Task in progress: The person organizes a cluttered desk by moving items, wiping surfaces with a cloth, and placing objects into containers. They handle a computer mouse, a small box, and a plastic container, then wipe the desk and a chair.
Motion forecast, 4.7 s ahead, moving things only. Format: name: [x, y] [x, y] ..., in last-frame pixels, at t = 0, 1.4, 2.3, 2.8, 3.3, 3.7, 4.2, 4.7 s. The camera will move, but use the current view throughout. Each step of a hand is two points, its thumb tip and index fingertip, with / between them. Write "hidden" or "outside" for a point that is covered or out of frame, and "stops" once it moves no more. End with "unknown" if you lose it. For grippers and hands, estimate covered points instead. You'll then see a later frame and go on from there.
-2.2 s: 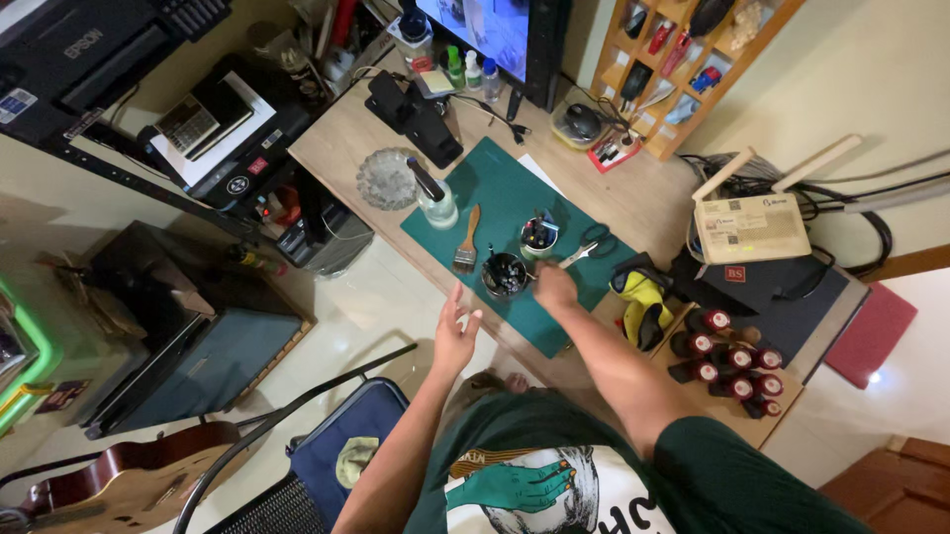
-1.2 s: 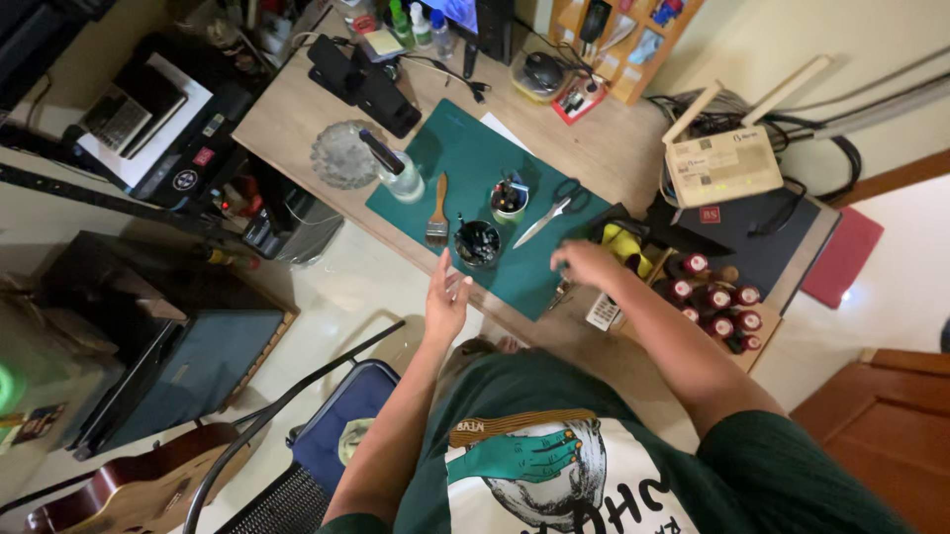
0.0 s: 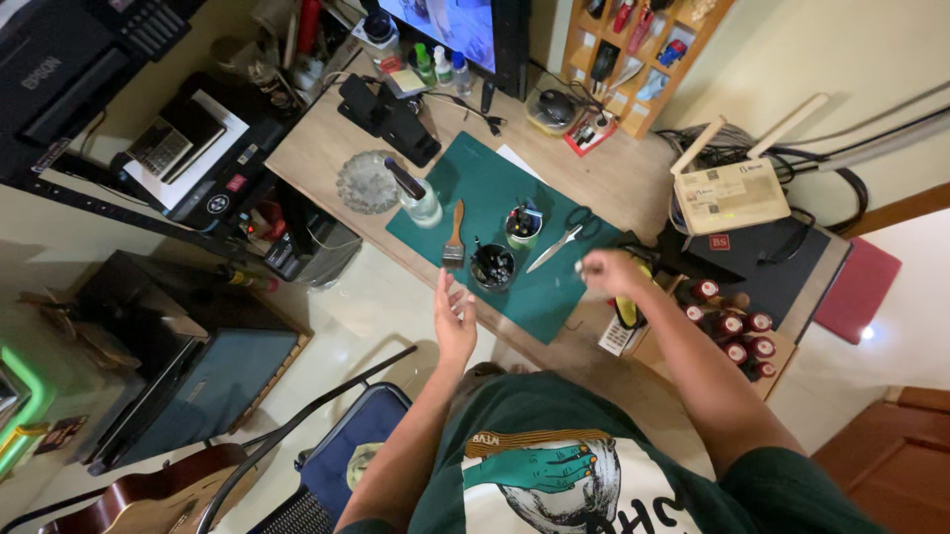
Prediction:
dark round pen holder: [491, 267] [491, 267] [491, 267] [491, 267] [502, 268] [499, 266] [505, 272] [513, 271]
small metallic lighter: [580, 267] [551, 249] [528, 231] hidden hidden hidden hidden hidden
left hand: [471, 299]/[440, 270] [462, 299]/[429, 272] [468, 299]/[437, 271] [472, 296]/[459, 264] [485, 291]/[495, 259] [490, 286]/[473, 250] [492, 288]/[490, 258] [502, 282]/[502, 252]
right hand: [581, 278]/[577, 269] [558, 245]/[556, 236] [531, 242]/[534, 234] [531, 246]/[526, 240] [511, 287]/[516, 254] [503, 285]/[513, 251] [497, 290]/[503, 254] [500, 287]/[510, 243]

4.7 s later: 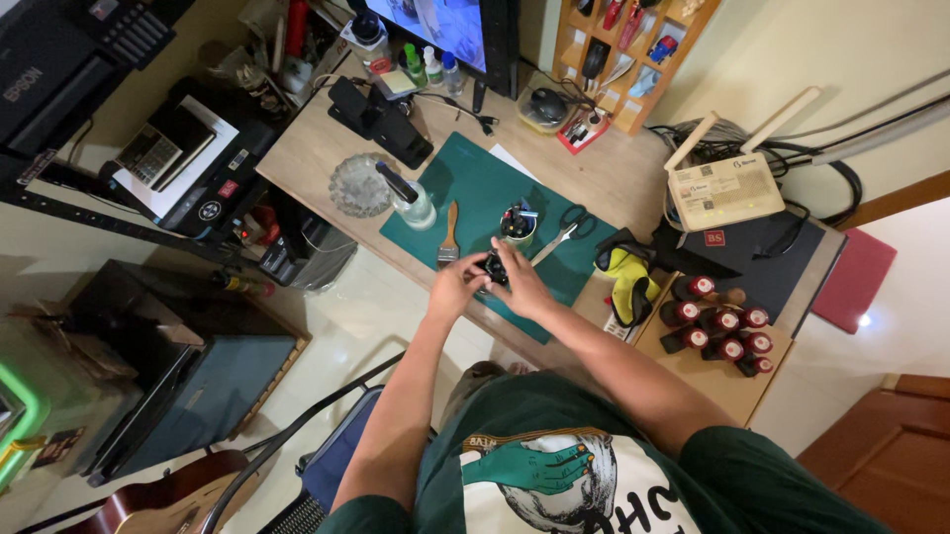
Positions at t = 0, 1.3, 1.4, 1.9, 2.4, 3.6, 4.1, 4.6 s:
dark round pen holder: [496, 268] [489, 268] [491, 269] [495, 271] [497, 268] [478, 274] [478, 267] [526, 261]
black-handled scissors: [564, 234] [555, 250] [558, 251] [576, 248] [561, 240] [476, 253] [460, 248] hidden
left hand: [489, 279]/[487, 249] [496, 281]/[487, 239] [501, 279]/[496, 242] [505, 281]/[497, 245] [503, 256]/[503, 247] [464, 271]/[474, 260] [474, 281]/[469, 262] [467, 274]/[435, 251]
right hand: [486, 285]/[494, 240] [573, 269]/[565, 238] [574, 269]/[567, 243] [581, 251]/[588, 241] [570, 247]/[577, 233] [487, 256]/[488, 242] [468, 247]/[463, 236] [505, 238]/[502, 206]

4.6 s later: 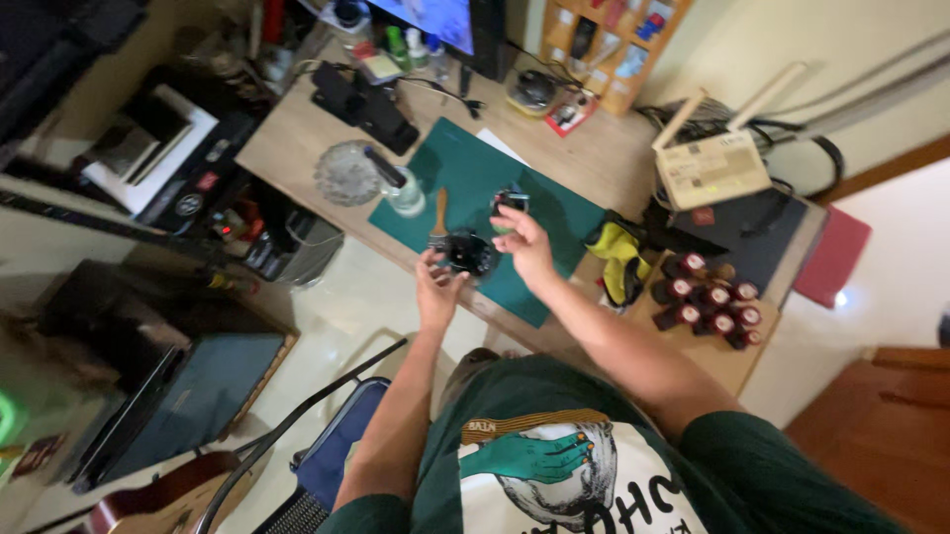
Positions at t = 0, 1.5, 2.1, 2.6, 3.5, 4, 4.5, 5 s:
dark round pen holder: [469, 254] [469, 254] [469, 254] [518, 301] [513, 295] [522, 285] [507, 276] [502, 281]
wooden-handled paintbrush: [439, 220] [464, 220] [663, 174] [652, 159] [692, 134] [655, 211] [682, 163] [684, 142]
left hand: [465, 276]/[434, 252] [465, 241]/[443, 227] [516, 230]/[511, 194] [532, 332]/[498, 277] [539, 314]/[504, 269] [547, 309]/[514, 263] [532, 296]/[494, 257] [530, 298]/[489, 262]
right hand: [504, 240]/[502, 207] [569, 284]/[584, 249] [641, 194]/[647, 188] [622, 193]/[614, 188] [650, 176]/[647, 152] [614, 243]/[613, 236] [638, 203]/[635, 194] [647, 178]/[641, 165]

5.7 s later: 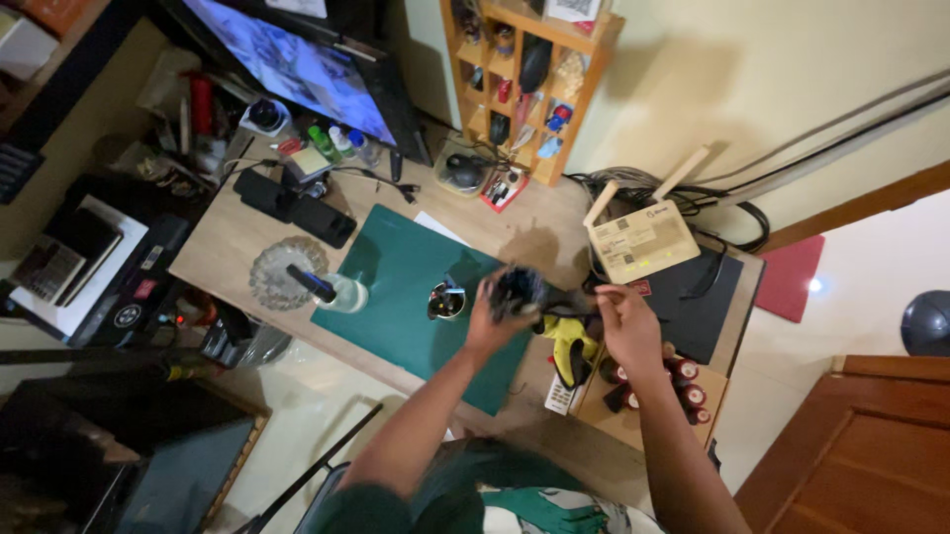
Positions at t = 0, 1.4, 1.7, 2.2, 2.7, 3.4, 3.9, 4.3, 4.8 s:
dark round pen holder: [518, 294] [573, 184] [581, 192] stops
light green pen cup: [447, 301] [447, 301] [447, 301] [447, 301] [462, 297] [549, 223] [557, 195] [548, 186] [548, 186]
wooden-handled paintbrush: [591, 301] [612, 305] [605, 287] [520, 280] [485, 301] hidden hidden hidden hidden
small red box: [503, 188] [503, 188] [503, 188] [503, 188] [503, 188] [503, 188] [503, 188] [526, 184] [512, 215]
left hand: [537, 319]/[511, 275] [569, 205]/[557, 163] [550, 222]/[529, 184] [452, 345]/[427, 321] [468, 316]/[446, 281] [548, 241]/[542, 201] [555, 211]/[540, 183] [525, 223]/[529, 194] [511, 241]/[506, 234]
right hand: [601, 296]/[602, 289] [631, 308]/[624, 300] [606, 296]/[605, 293] [508, 298]/[503, 285] [477, 318]/[475, 277] [583, 218]/[593, 198] [592, 212]/[592, 215] [594, 218]/[599, 204] [558, 249]/[558, 242]

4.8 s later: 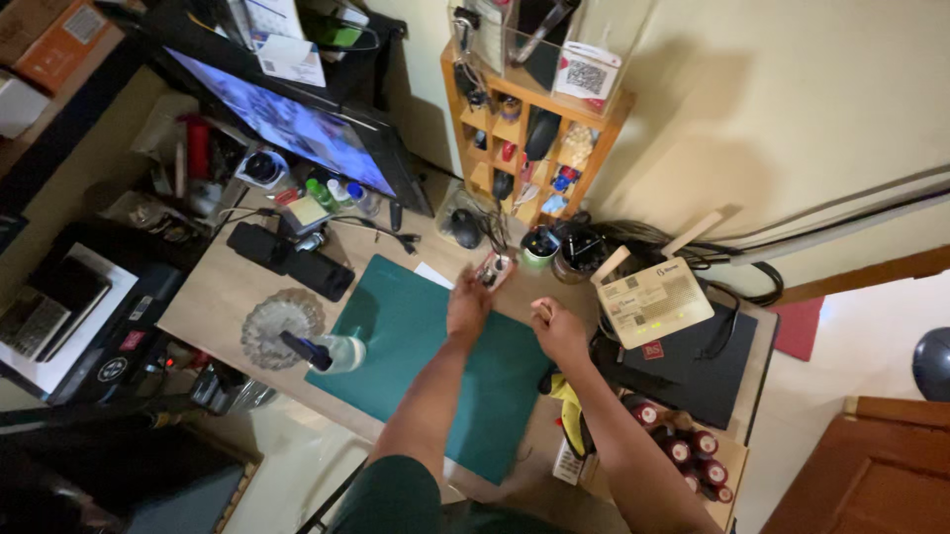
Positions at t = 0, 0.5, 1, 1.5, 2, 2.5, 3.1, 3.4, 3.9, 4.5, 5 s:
wooden-handled paintbrush: hidden hidden hidden [499, 342] [498, 330] [474, 300] [488, 450] [485, 459] [504, 385] [532, 341] [534, 338]
yellow and black cloth: [567, 408] [567, 408] [567, 408] [567, 408] [567, 408] [567, 408] [567, 408] [567, 408] [567, 408] [567, 408] [563, 368]
small red box: [494, 270] [475, 286] [452, 308] [406, 344] [385, 369] [387, 378] [399, 377] [406, 376] [416, 376] stops
black computer mouse: [465, 227] [465, 227] [454, 246] [450, 303] [445, 357] stops
translucent plastic container: [462, 218] [462, 218] [462, 218] [462, 218] [462, 218] [457, 233] [487, 362] [482, 376] [491, 392] stops
left hand: [490, 300]/[485, 293] [467, 317]/[461, 297] [441, 336]/[440, 309] [399, 378]/[395, 357] [394, 402]/[375, 384] [404, 413]/[363, 372] [449, 371]/[430, 328] [449, 366]/[440, 341] [381, 378]/[369, 361] [426, 386]/[422, 367] [424, 375]/[422, 359]
right hand: [536, 315]/[536, 306] [496, 271]/[518, 252] [448, 248]/[472, 229] [457, 299]/[467, 300] [458, 269]/[462, 266] [460, 245]/[468, 251] [499, 384]/[505, 386] [494, 400]/[504, 394] [536, 349]/[527, 343] [532, 349]/[540, 347] [571, 366]/[573, 360]

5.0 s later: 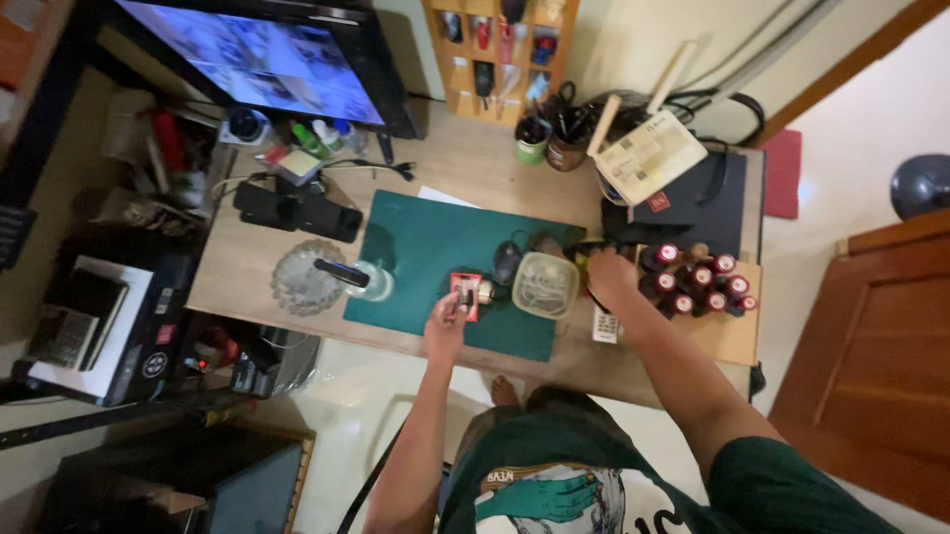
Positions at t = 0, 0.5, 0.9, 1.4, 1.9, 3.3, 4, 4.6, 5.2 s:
clear spray bottle with dark nozzle: [362, 279] [362, 279] [359, 299] [366, 293] [366, 286] [289, 426] [294, 409] [333, 346] [344, 315]
yellow and black cloth: [597, 258] [490, 189] [471, 169] [424, 137] [415, 172] [300, 317] [322, 356] [322, 300] [361, 389]
left hand: [463, 308]/[456, 294] [391, 318]/[349, 314] [394, 299]/[332, 299] [393, 292]/[338, 295] [394, 287]/[352, 284] [324, 417]/[280, 415] [332, 403]/[290, 401] [366, 344]/[328, 340] [377, 315]/[332, 309]
right hand: [597, 262]/[597, 256] [521, 197]/[532, 181] [472, 185]/[499, 167] [452, 144]/[450, 136] [450, 195]/[437, 189] [383, 305]/[362, 284] [396, 343]/[390, 334] [421, 277]/[407, 273] [445, 350]/[425, 356]

